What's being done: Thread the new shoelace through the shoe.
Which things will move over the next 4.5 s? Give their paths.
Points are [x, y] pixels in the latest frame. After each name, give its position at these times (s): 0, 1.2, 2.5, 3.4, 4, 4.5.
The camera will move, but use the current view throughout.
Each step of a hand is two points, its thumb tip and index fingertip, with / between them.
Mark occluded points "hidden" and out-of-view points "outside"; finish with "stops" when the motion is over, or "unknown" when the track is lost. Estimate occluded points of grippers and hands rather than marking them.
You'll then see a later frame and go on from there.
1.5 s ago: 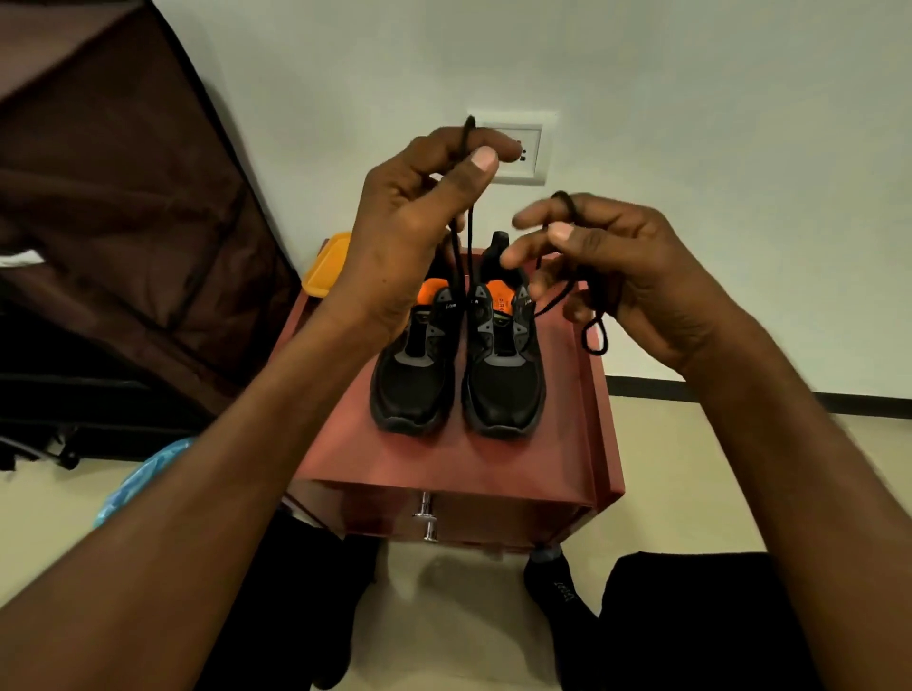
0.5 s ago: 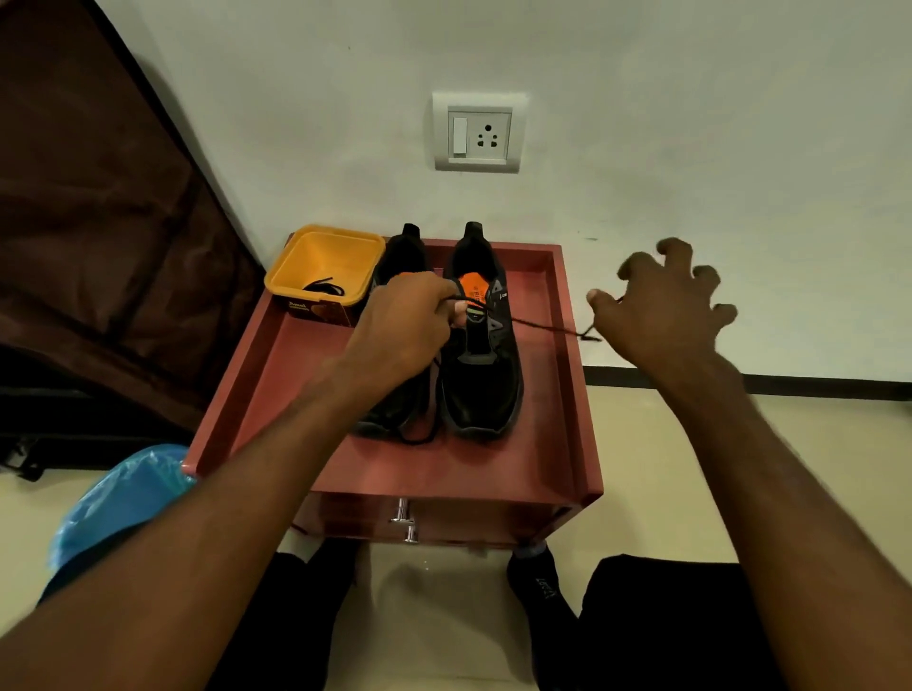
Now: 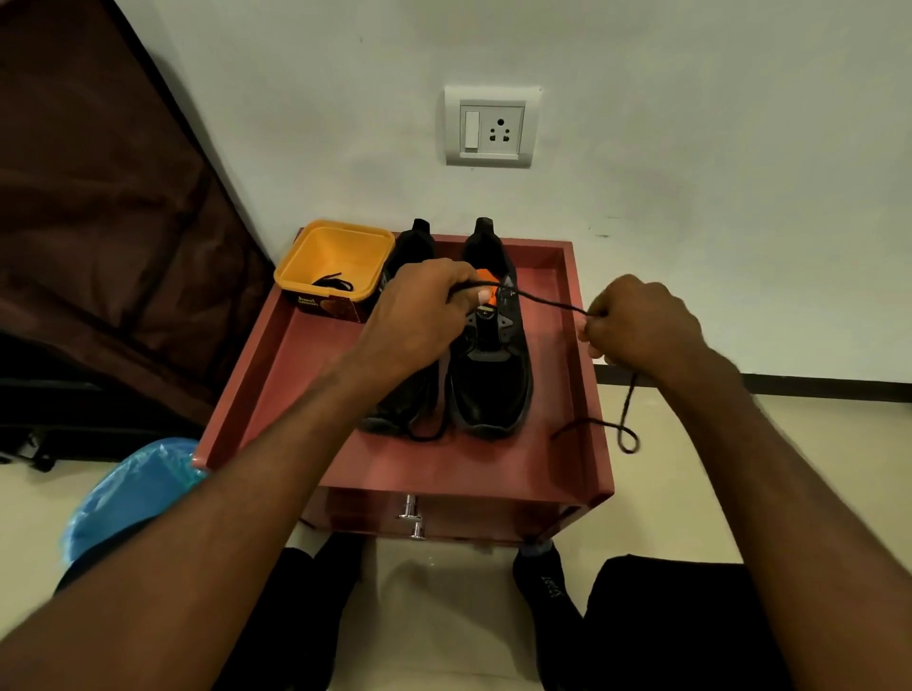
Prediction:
black shoelace: [520, 295] [490, 358] [488, 370] [484, 365] [483, 367] [504, 360]
left hand: [481, 289]/[483, 291] [457, 326]/[440, 358] [484, 274]/[504, 215] [454, 298]/[467, 287] [455, 328]/[442, 340] [508, 286]/[536, 323]
right hand: [581, 326]/[590, 332] [537, 346]/[534, 361] [518, 192]/[497, 264] [521, 326]/[541, 346] [516, 356]/[525, 361] [525, 272]/[512, 266]

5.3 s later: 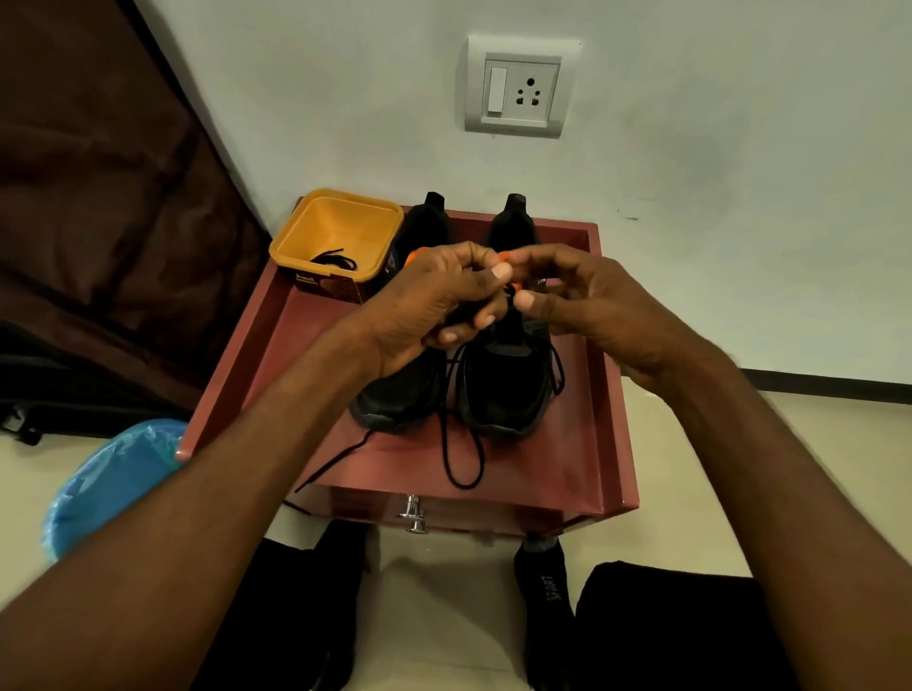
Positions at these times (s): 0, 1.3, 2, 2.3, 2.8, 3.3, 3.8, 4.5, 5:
black shoelace: [499, 359] [509, 359] [504, 369] [506, 371] [499, 369] [503, 369] [480, 365] stops
left hand: [507, 271]/[495, 279] [457, 318]/[503, 276] [465, 338]/[499, 283] [466, 343]/[474, 324] [475, 341]/[479, 328] [490, 333]/[485, 329] [473, 294]/[460, 287] [475, 333]/[469, 337] [484, 338]/[475, 326]
right hand: [519, 300]/[508, 272] [534, 293]/[519, 292] [511, 330]/[504, 326] [503, 338]/[497, 334] [497, 334]/[491, 322] [499, 343]/[493, 330] [504, 362]/[501, 306] [517, 370]/[501, 306] [518, 376]/[501, 302]

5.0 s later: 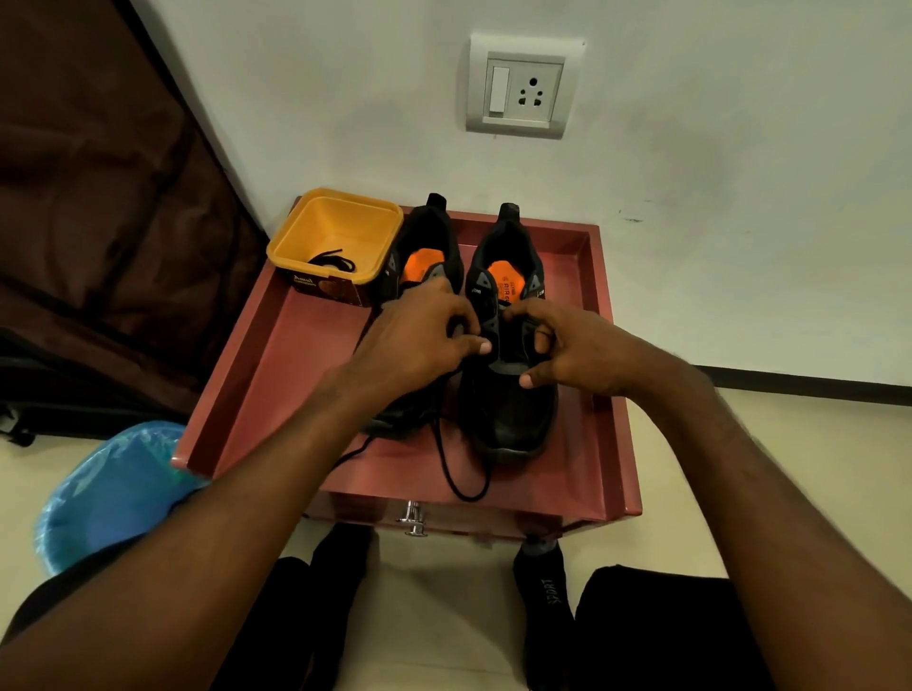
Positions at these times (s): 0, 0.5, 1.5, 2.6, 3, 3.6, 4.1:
black shoelace: [487, 370] [461, 366] [475, 413] [453, 391] stops
left hand: [486, 343]/[477, 330] [444, 277]/[440, 279] [554, 246]/[573, 256] [529, 327]/[528, 302] [514, 315]/[509, 309] [511, 325]/[513, 328] [502, 323]/[497, 332]
right hand: [520, 380]/[503, 306] [522, 381]/[504, 312] [584, 250]/[564, 256] [543, 295]/[528, 295] [530, 307]/[523, 292] [547, 333]/[524, 300] [535, 333]/[523, 294]

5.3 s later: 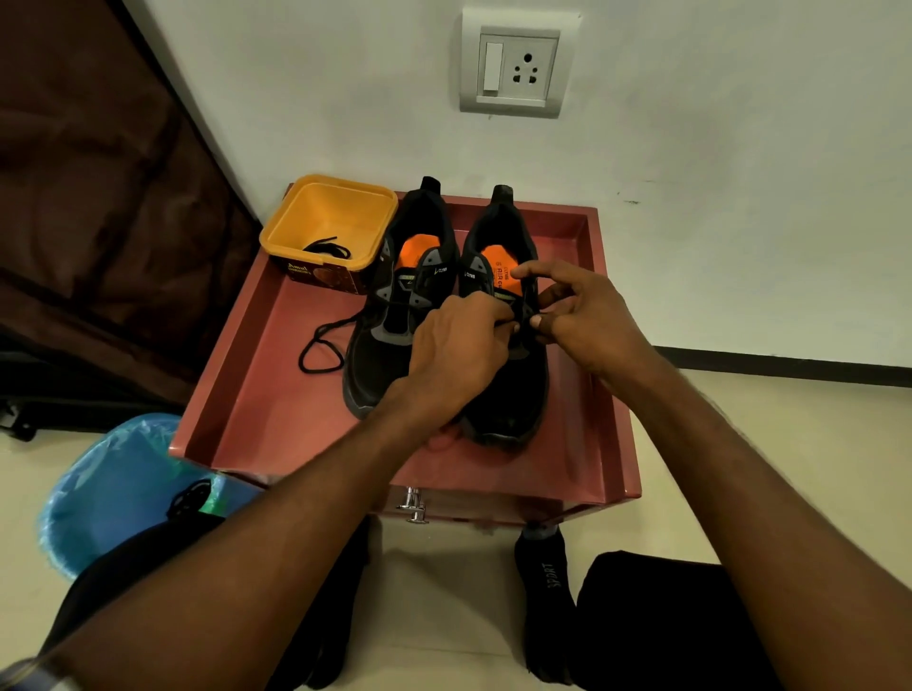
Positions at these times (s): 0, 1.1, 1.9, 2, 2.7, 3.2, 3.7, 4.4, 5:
black shoelace: [459, 370] [469, 359] [494, 340] [494, 341] [500, 336] stops
left hand: [514, 318]/[513, 326] [514, 310]/[512, 328] [483, 314]/[475, 316] [482, 314]/[474, 317] [479, 323]/[470, 325] [477, 323]/[466, 323] [475, 321]/[464, 325] [475, 323]/[464, 325] [485, 277]/[469, 285]
right hand: [539, 325]/[516, 269] [535, 323]/[531, 325] [543, 318]/[539, 303] [531, 330]/[529, 325] [589, 290]/[586, 293] [631, 279]/[623, 274] [612, 297]/[608, 294] [541, 323]/[532, 314] [536, 317]/[539, 292]

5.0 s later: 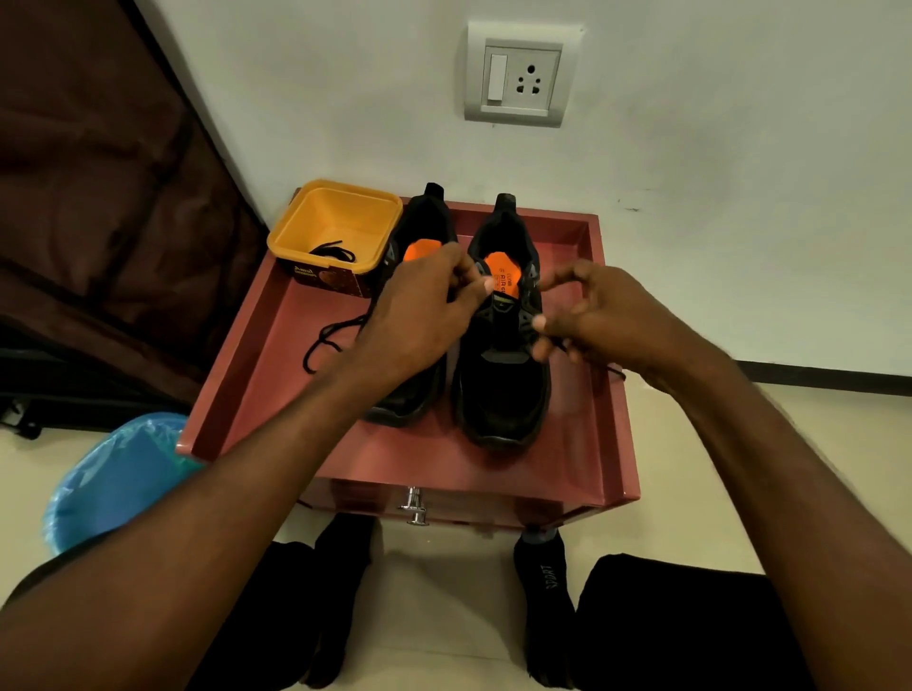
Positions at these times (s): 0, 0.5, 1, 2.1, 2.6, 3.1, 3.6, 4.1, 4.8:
black shoelace: [502, 339] [534, 351] [503, 335] [498, 335] [499, 336] [496, 336] [494, 335] [482, 329] [486, 332]
left hand: [488, 281]/[472, 289] [476, 236]/[532, 277] [492, 266]/[492, 261] [494, 275]/[481, 280] [466, 311]/[497, 274] [468, 313]/[490, 275] [471, 317]/[474, 284] [415, 215]/[416, 217] [484, 310]/[472, 304]
right hand: [537, 321]/[540, 296] [544, 262]/[533, 257] [500, 297]/[491, 280] [509, 289]/[500, 279] [515, 306]/[506, 295] [508, 306]/[503, 295] [501, 314]/[492, 300] [504, 339]/[501, 281] [502, 341]/[499, 283]

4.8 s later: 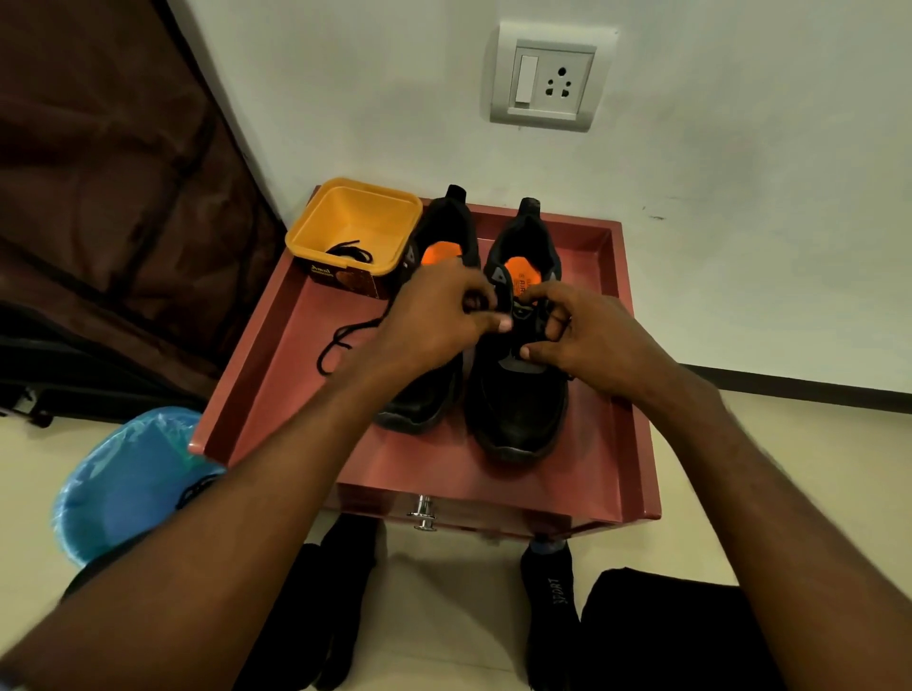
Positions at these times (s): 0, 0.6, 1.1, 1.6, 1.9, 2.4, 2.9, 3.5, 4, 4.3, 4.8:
black shoelace: [506, 339] [503, 337] [480, 334] [482, 320] [506, 322] [528, 300] [541, 317] [530, 327] [523, 338] [526, 338] [528, 330]
left hand: [505, 317]/[492, 310] [491, 320]/[486, 319] [468, 277]/[464, 275] [427, 286]/[425, 276] [485, 255]/[480, 239] [474, 325]/[468, 334] [513, 294]/[516, 294] [500, 355]/[498, 315] [534, 313]/[528, 298] [537, 312]/[532, 307] [520, 300]/[517, 295]
right hand: [522, 349]/[521, 290] [523, 350]/[521, 291] [498, 337]/[492, 302] [505, 321]/[519, 341] [536, 319]/[535, 300] [667, 235]/[653, 219] [602, 267]/[599, 268] [578, 286]/[577, 295] [555, 303]/[539, 297] [561, 296]/[556, 292] [574, 330]/[539, 270]

